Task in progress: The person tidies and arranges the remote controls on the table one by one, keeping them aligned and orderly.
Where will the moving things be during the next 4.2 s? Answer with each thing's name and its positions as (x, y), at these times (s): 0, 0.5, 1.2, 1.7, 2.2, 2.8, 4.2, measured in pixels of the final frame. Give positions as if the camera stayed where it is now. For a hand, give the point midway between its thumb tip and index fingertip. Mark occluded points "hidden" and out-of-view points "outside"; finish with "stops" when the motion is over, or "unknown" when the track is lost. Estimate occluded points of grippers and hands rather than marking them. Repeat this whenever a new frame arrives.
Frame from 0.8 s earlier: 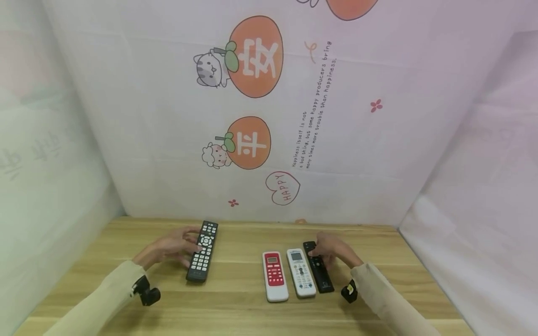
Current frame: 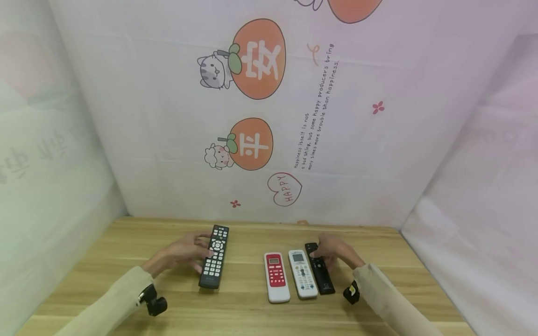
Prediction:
black remote control with white buttons: (214, 257) (226, 265) (235, 273) (237, 276) (239, 276) stops
left hand: (217, 245) (229, 253) (237, 260) stops

